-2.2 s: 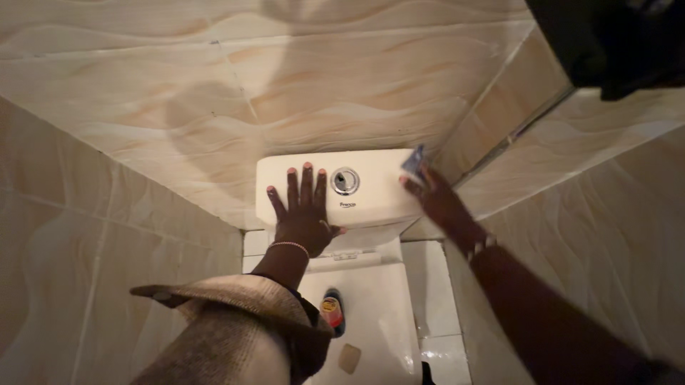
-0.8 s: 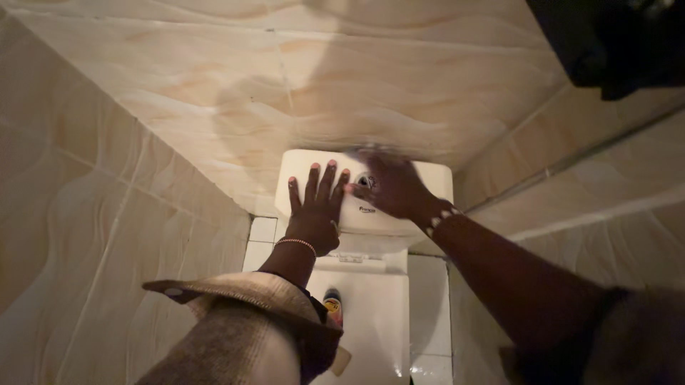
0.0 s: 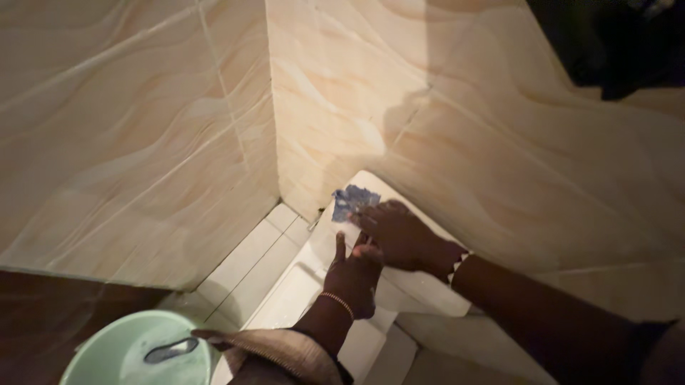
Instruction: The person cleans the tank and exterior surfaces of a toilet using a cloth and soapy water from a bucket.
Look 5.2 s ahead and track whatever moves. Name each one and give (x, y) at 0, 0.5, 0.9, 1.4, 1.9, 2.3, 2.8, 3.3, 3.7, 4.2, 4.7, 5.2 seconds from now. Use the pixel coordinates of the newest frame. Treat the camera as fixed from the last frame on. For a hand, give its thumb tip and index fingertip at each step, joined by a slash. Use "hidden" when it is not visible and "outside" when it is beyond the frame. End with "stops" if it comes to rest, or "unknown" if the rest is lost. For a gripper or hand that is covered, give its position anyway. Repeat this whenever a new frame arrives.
small blue-grey cloth: (354, 202) (347, 193) hidden hidden hidden (360, 207) (344, 219) (335, 231) (350, 202) (348, 267) (337, 229) (374, 185)
left hand: (368, 289)/(377, 245) (375, 214)/(353, 185) (355, 189)/(348, 194) (329, 221)/(337, 235) (333, 229)/(339, 239) (346, 219)/(352, 219) (333, 220)/(344, 219) (333, 223)/(342, 225) (347, 197)/(361, 207) (331, 247)/(344, 259) (316, 214)/(345, 220) (362, 199)/(363, 186)
right hand: (355, 255)/(351, 214) (381, 229)/(395, 200) (376, 225)/(399, 195) (385, 224)/(409, 198) (391, 227)/(409, 199) (396, 229)/(411, 201) (394, 226)/(408, 199) stops

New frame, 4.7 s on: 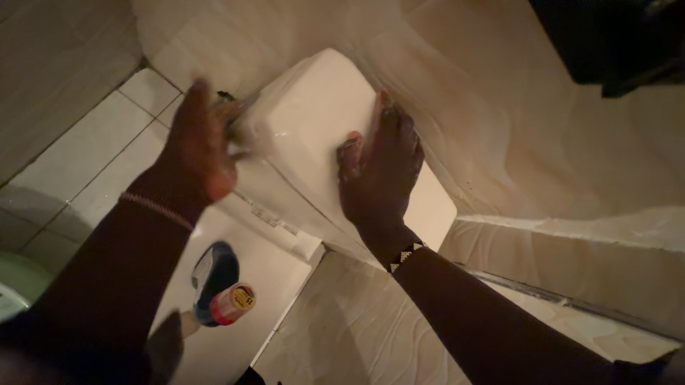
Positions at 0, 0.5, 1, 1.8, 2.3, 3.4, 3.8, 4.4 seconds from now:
small blue-grey cloth: (240, 126) (320, 58) (217, 161) (229, 175) (218, 166) (206, 149) (211, 151) (240, 98)
left hand: (199, 89)/(256, 112) (296, 80)/(299, 54) (210, 140)/(228, 149) (215, 147)/(231, 149) (186, 136)/(219, 141) (160, 109)/(194, 141) (180, 102)/(200, 127) (219, 84)/(238, 93)

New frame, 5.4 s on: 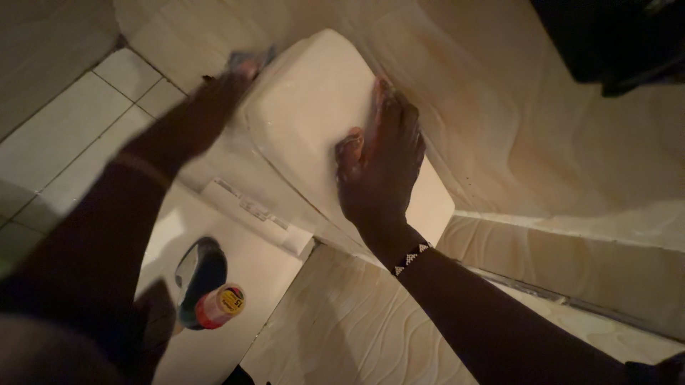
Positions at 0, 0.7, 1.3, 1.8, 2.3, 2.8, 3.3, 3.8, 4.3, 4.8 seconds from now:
small blue-grey cloth: (250, 60) (188, 109) (276, 162) (326, 251) (297, 264) (254, 229) (236, 241) (215, 255) (191, 272) (145, 260)
left hand: (251, 59)/(269, 64) (190, 100)/(207, 107) (268, 125)/(288, 115) (313, 224)/(323, 223) (390, 321)/(382, 307) (337, 331)/(453, 292) (320, 369)/(435, 318) (310, 368)/(427, 316) (292, 381)/(406, 324) (298, 381)/(409, 329)
right hand: (355, 136)/(387, 78) (354, 128)/(387, 70) (372, 130)/(407, 90) (326, 264)/(314, 254) (327, 258)/(317, 246) (290, 240)/(275, 226) (339, 246)/(321, 216) (277, 238)/(259, 215) (222, 266)/(209, 241) (123, 285)/(159, 256)

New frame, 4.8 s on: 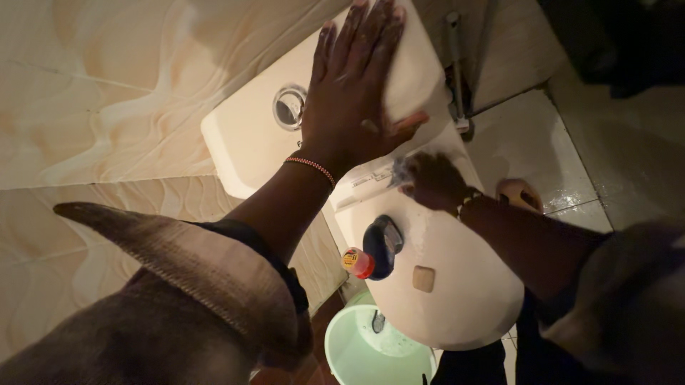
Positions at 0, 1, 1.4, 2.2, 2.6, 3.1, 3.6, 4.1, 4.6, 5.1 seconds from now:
small blue-grey cloth: (400, 172) (446, 130) (430, 149) (436, 151) (437, 147) (436, 135) (435, 120) (432, 124) (432, 133) (432, 141)
left hand: (423, 118)/(395, 11) (420, 115)/(386, 12) (418, 122)/(385, 21) (416, 121)/(380, 21) (413, 119)/(376, 21) (414, 115)/(377, 19) (413, 121)/(380, 17) (418, 121)/(386, 18) (419, 122)/(390, 20) (427, 112)/(392, 12)
right hand: (405, 188)/(406, 165) (417, 175)/(429, 144) (437, 158)/(442, 156) (448, 147)/(452, 146) (439, 145)/(452, 143) (440, 88)/(436, 92) (437, 94)/(428, 87) (440, 103)/(430, 100) (449, 112)/(449, 113) (427, 167)/(436, 146)

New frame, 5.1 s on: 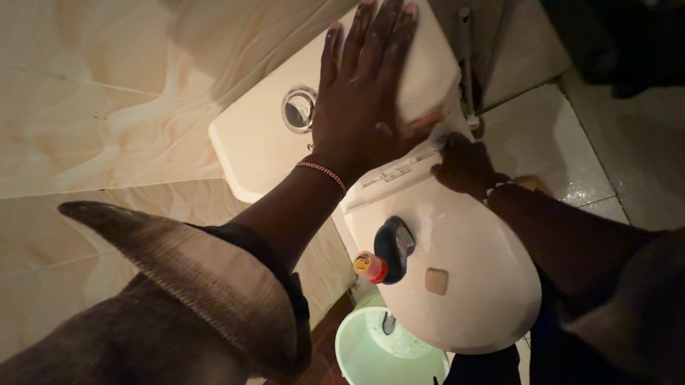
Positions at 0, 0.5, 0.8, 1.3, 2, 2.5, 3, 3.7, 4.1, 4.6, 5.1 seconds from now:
small blue-grey cloth: (441, 141) (446, 154) (442, 149) (443, 155) (481, 98) (420, 110) (414, 81) (400, 97) (453, 86) (455, 85) (466, 79)
left hand: (440, 118)/(407, 10) (435, 124)/(408, 15) (437, 124)/(410, 14) (427, 115)/(393, 13) (342, 160)/(336, 122) (333, 192)/(339, 182) (376, 196)/(372, 161) (399, 205)/(372, 152) (390, 211)/(366, 158) (396, 214)/(363, 156) (400, 209)/(367, 154)
right hand: (436, 169)/(445, 147) (457, 160)/(449, 161) (445, 169)/(447, 161) (453, 155)/(444, 147) (500, 110)/(502, 108) (452, 116)/(444, 94) (439, 101)/(420, 88) (437, 104)/(402, 104) (486, 102)/(456, 93) (490, 95)/(463, 85) (491, 94)/(467, 83)

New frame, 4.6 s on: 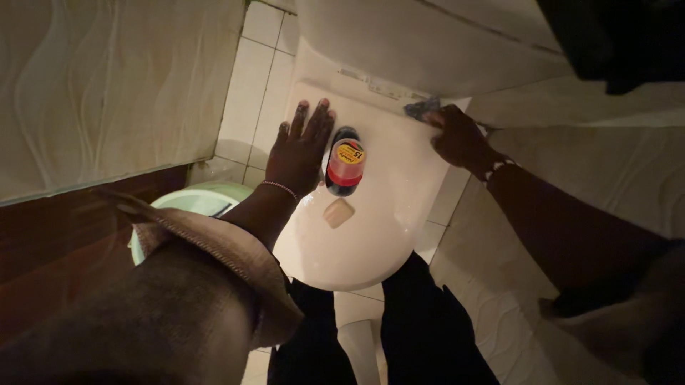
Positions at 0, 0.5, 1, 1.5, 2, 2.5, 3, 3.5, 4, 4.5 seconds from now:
small blue-grey cloth: (422, 108) (432, 111) (341, 72) (317, 48) (320, 47) (325, 57) (389, 80) (403, 86) (443, 104) (374, 87)
left hand: (321, 176)/(333, 110) (325, 174)/(337, 110) (329, 175)/(339, 113) (324, 170)/(331, 117) (324, 173)/(325, 116) stops
right hand: (436, 135)/(425, 113) (438, 136)/(429, 114) (361, 105)/(344, 83) (335, 88)/(321, 60) (331, 79)/(321, 56) (335, 90)/(328, 64) (373, 107)/(384, 76) (379, 119)/(395, 93) (440, 120)/(446, 120) (392, 116)/(378, 92)

